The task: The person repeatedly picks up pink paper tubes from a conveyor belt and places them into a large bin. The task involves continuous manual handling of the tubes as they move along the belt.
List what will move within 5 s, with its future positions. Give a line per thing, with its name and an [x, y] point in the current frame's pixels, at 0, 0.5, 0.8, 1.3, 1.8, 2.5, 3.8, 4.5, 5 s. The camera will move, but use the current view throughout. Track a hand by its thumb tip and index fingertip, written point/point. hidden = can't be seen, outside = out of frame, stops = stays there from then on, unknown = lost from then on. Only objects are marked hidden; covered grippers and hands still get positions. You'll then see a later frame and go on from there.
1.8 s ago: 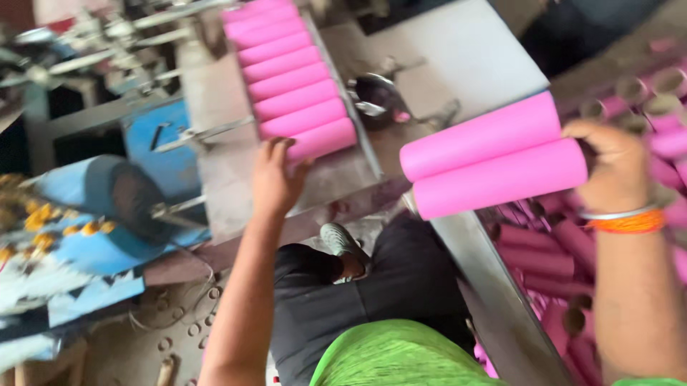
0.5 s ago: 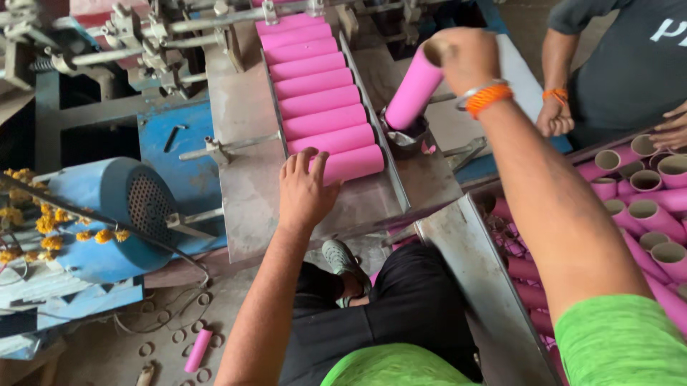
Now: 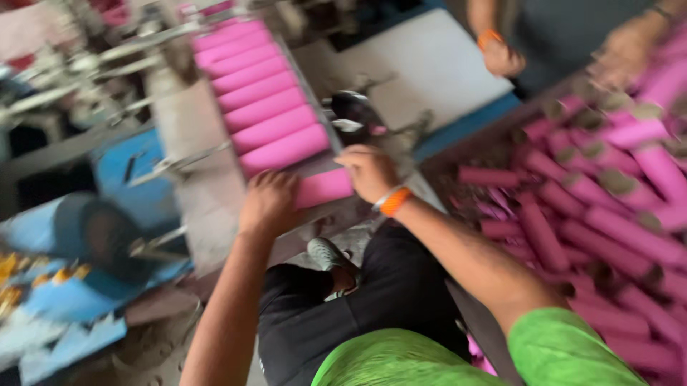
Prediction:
pink paper tube: [320, 188] [312, 168] [293, 160] [293, 167] [292, 134] [292, 134] [292, 134] hidden hidden
pair of pink paper tubes: hidden hidden hidden hidden [576, 221] [543, 204] [299, 154] [289, 129] [276, 127]
pair of pink paper tubes: hidden hidden hidden hidden hidden hidden hidden [499, 238] [473, 140]
left hand: [311, 208]/[297, 173] [306, 192]/[283, 153] [276, 177]/[255, 159] [280, 174]/[261, 156] [278, 186]/[263, 170] [281, 181]/[260, 167] [306, 182]/[285, 153] [295, 176]/[276, 157] [303, 185]/[275, 151]
right hand: [352, 160]/[340, 154] [540, 231]/[545, 218] [646, 265]/outside [605, 252]/[626, 245] [628, 224]/[638, 215] [589, 205]/[612, 190] [524, 236]/[536, 217] [525, 232]/[531, 224] [531, 133]/[535, 118]

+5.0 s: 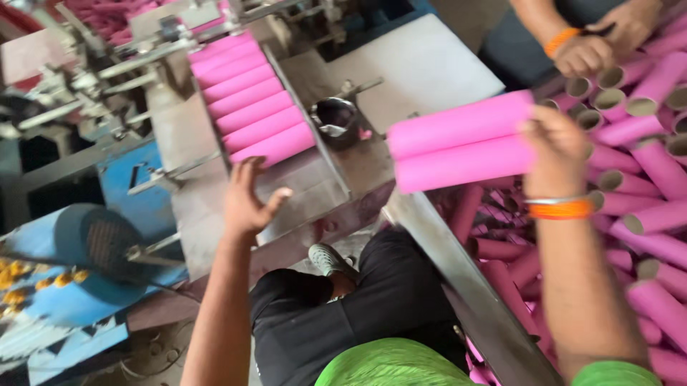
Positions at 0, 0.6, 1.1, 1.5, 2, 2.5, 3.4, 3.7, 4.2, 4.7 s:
pair of pink paper tubes: [462, 142] [298, 177] [282, 153] [284, 152] [281, 140] [281, 140] [281, 140] hidden hidden hidden
pair of pink paper tubes: hidden hidden hidden hidden [500, 255] [388, 166] [303, 171] [297, 159] [290, 145] [290, 145]
left hand: [291, 190]/[263, 158] [300, 208]/[282, 159] [293, 193]/[270, 165] [291, 188]/[268, 164] [297, 187]/[275, 159] [306, 203]/[280, 159] [309, 197]/[291, 156] [309, 198]/[294, 160] [305, 191]/[283, 158] [298, 184]/[271, 153]
right hand: [518, 132]/[521, 117] [429, 184]/[433, 177] [547, 263]/[556, 244] [561, 230]/[588, 210] [521, 239]/[537, 228] [417, 156]/[428, 140] [526, 228]/[541, 214] [502, 213]/[509, 202] [515, 193]/[513, 190] [525, 129]/[534, 108]

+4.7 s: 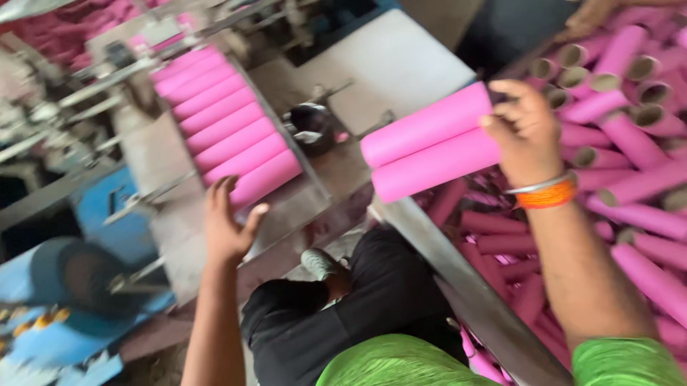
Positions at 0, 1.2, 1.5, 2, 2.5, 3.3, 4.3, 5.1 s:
pair of pink paper tubes: [432, 142] [270, 199] [269, 201] [253, 171] [253, 171] [253, 171] hidden hidden
pair of pink paper tubes: hidden hidden hidden [553, 201] [373, 172] [285, 197] [275, 195] [245, 166]
left hand: [268, 207]/[236, 178] [281, 232]/[254, 189] [280, 231]/[252, 192] [276, 219]/[249, 185] [280, 228]/[245, 189] [290, 240]/[266, 204] [276, 216]/[253, 191] [270, 212]/[241, 189]
right hand: [483, 125]/[489, 104] [500, 192]/[501, 184] [532, 191]/[549, 170] [564, 182]/[570, 164] [404, 140]/[402, 119] [298, 180]/[301, 167] [444, 194]/[443, 182] [535, 159]/[531, 153]

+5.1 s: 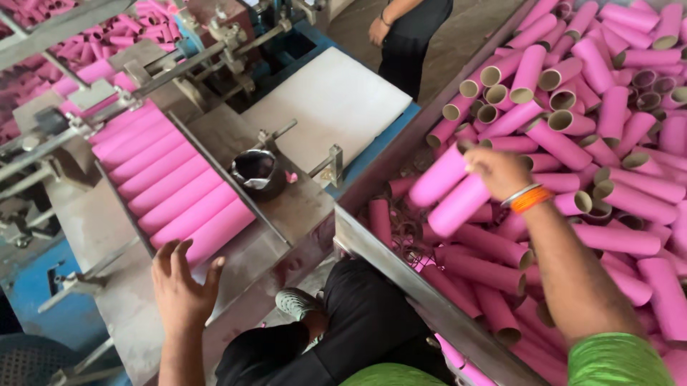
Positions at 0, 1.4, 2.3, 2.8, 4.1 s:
pair of pink paper tubes: [451, 191] [222, 226] [210, 235] [203, 221] [180, 208]
left hand: [223, 259]/[188, 241] [246, 273]/[210, 240] [209, 256]/[182, 239] [206, 253]/[182, 240] [244, 278]/[212, 239]
right hand: [471, 168]/[466, 162] [239, 185]/[234, 173] [439, 238]/[441, 228] [375, 213]/[372, 199] [243, 209]/[240, 190]

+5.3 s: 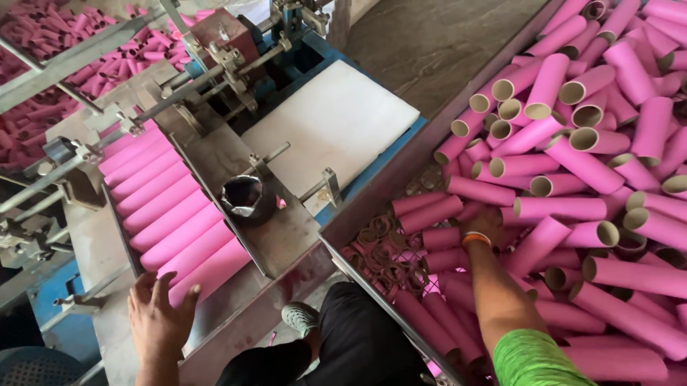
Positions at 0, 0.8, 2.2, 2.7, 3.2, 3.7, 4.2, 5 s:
pair of pink paper tubes: [202, 261] [165, 245] [165, 245] hidden hidden hidden hidden hidden
pair of pink paper tubes: [449, 249] [429, 201] [198, 260] [197, 260] [182, 244] [182, 244] [182, 244] hidden
pair of pink paper tubes: hidden hidden hidden hidden hidden [430, 239] [247, 238] [195, 260]
left hand: [197, 287]/[172, 273] [185, 287]/[158, 273] [201, 285]/[166, 254] [184, 283]/[155, 264] [186, 282]/[157, 263] [179, 286]/[149, 269] [176, 296]/[140, 269] [194, 295]/[169, 277]
right hand: [462, 209]/[484, 197] [453, 185]/[450, 178] [429, 248]/[437, 217] [408, 242]/[407, 223] [380, 220]/[375, 213] [445, 210]/[435, 204] [262, 207]/[255, 190] [411, 209]/[416, 200]

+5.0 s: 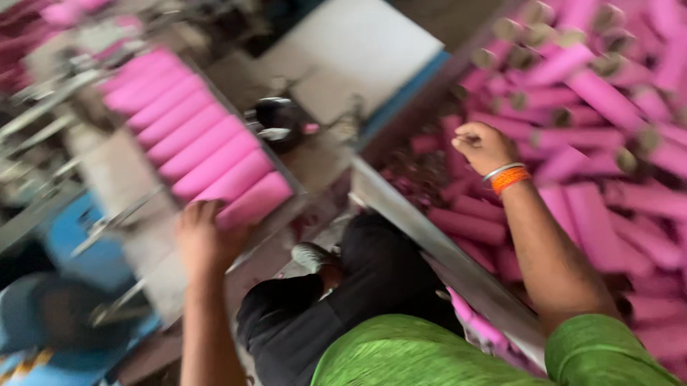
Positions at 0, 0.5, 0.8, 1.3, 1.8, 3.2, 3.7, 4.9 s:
pair of pink paper tubes: [245, 191] [237, 195] [231, 186] [221, 179] [221, 179] hidden hidden hidden
pair of pink paper tubes: hidden hidden hidden [494, 214] [363, 153] [244, 192] [233, 181] [215, 189]
left hand: [249, 223]/[225, 205] [233, 217]/[208, 207] [234, 214]/[211, 205] [235, 215]/[212, 203] [228, 210]/[207, 204] [247, 211]/[213, 186] [236, 203]/[204, 188] [236, 207]/[205, 190]
right hand: [453, 144]/[457, 136] [466, 215]/[468, 203] [428, 211]/[429, 207] [504, 184]/[499, 184] [404, 124]/[392, 100] [508, 201]/[508, 188] [458, 212]/[455, 204] [493, 74]/[490, 65]

